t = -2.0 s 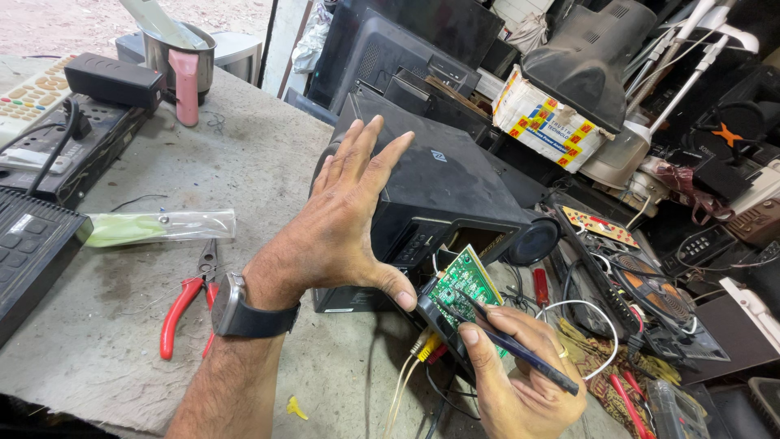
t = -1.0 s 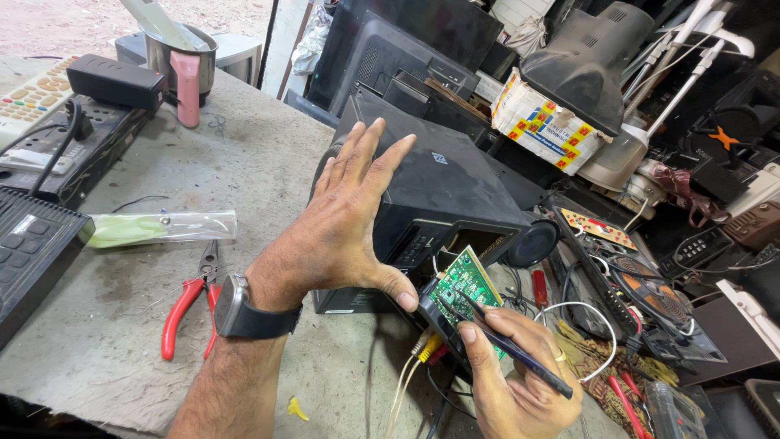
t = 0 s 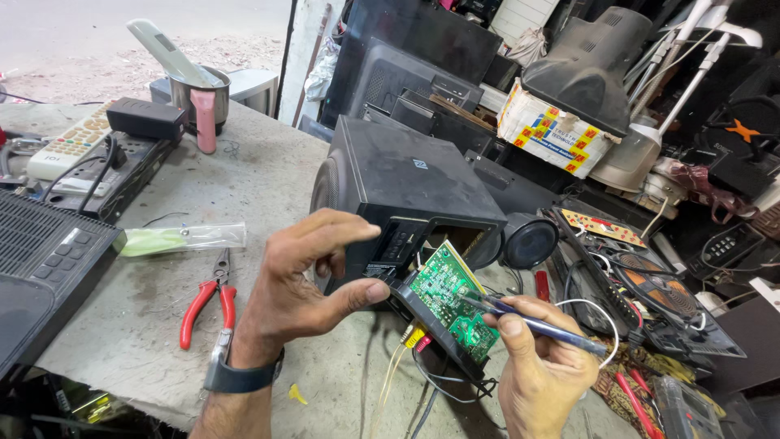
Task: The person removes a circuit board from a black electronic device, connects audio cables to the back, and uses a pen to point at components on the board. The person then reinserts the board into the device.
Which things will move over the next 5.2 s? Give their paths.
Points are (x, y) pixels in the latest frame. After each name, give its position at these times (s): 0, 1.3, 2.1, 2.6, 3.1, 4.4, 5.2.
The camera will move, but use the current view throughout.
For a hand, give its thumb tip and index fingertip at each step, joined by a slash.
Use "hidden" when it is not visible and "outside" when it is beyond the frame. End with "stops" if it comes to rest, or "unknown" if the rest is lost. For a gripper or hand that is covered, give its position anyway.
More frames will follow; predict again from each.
dark blue tweezers: (539, 326) (506, 288) (496, 289) (486, 306) (484, 307) (507, 323) (497, 321)
left hand: (386, 290)/(377, 231) (377, 286)/(386, 278) (370, 288)/(386, 281) (361, 294)/(386, 278) (370, 291)/(385, 277) stops
right hand: (507, 319)/(522, 303) (477, 286)/(486, 277) (469, 287)/(479, 278) (450, 304)/(466, 288) (447, 302)/(466, 288) (469, 326)/(482, 306) (462, 325)/(470, 306)

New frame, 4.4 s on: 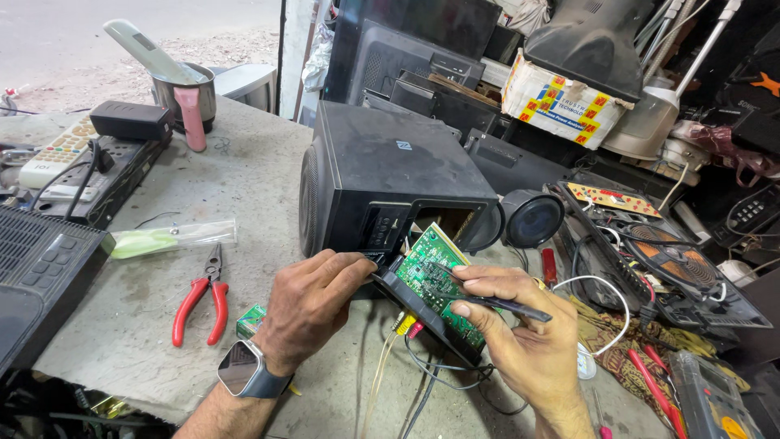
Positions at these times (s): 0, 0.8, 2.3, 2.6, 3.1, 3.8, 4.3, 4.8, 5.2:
dark blue tweezers: (497, 302) (488, 301) (484, 297) (482, 293) (483, 292) (481, 297) (688, 313) (712, 312) (709, 303)
left hand: (349, 276)/(368, 266) (353, 274)/(370, 264) (350, 273)/(367, 266) (347, 271)/(369, 265) (345, 273)/(368, 264) (343, 273)/(368, 265) (353, 276)/(369, 264) (364, 282)/(364, 257) (336, 265)/(346, 248)
right hand: (458, 308)/(469, 287) (452, 308)/(458, 287) (453, 302)/(463, 282) (452, 299)/(463, 280) (454, 297)/(464, 277) (456, 302)/(467, 282) (664, 304)/(687, 313) (674, 285)/(705, 282) (679, 282)/(694, 264)

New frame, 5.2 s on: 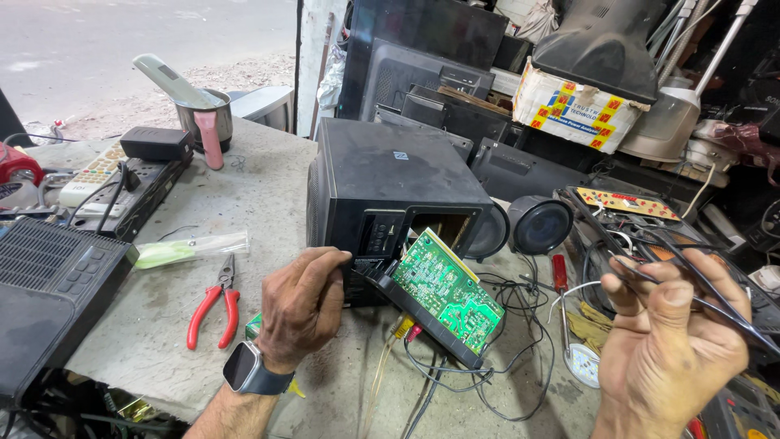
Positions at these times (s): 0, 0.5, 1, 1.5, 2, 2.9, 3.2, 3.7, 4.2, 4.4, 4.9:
dark blue tweezers: (704, 302) (681, 296) (621, 278) (555, 290) (516, 323) (479, 303) stops
left hand: (334, 271)/(342, 254) (317, 251)/(322, 239) (338, 182)/(320, 152) (395, 244)/(377, 194) (387, 240)/(373, 194) (382, 249)/(375, 197) stops
right hand: (671, 281)/(690, 263) (636, 275)/(659, 255) (603, 275)/(636, 257) (500, 278)/(538, 253) (465, 301)/(495, 282) (436, 288)/(458, 264) stops

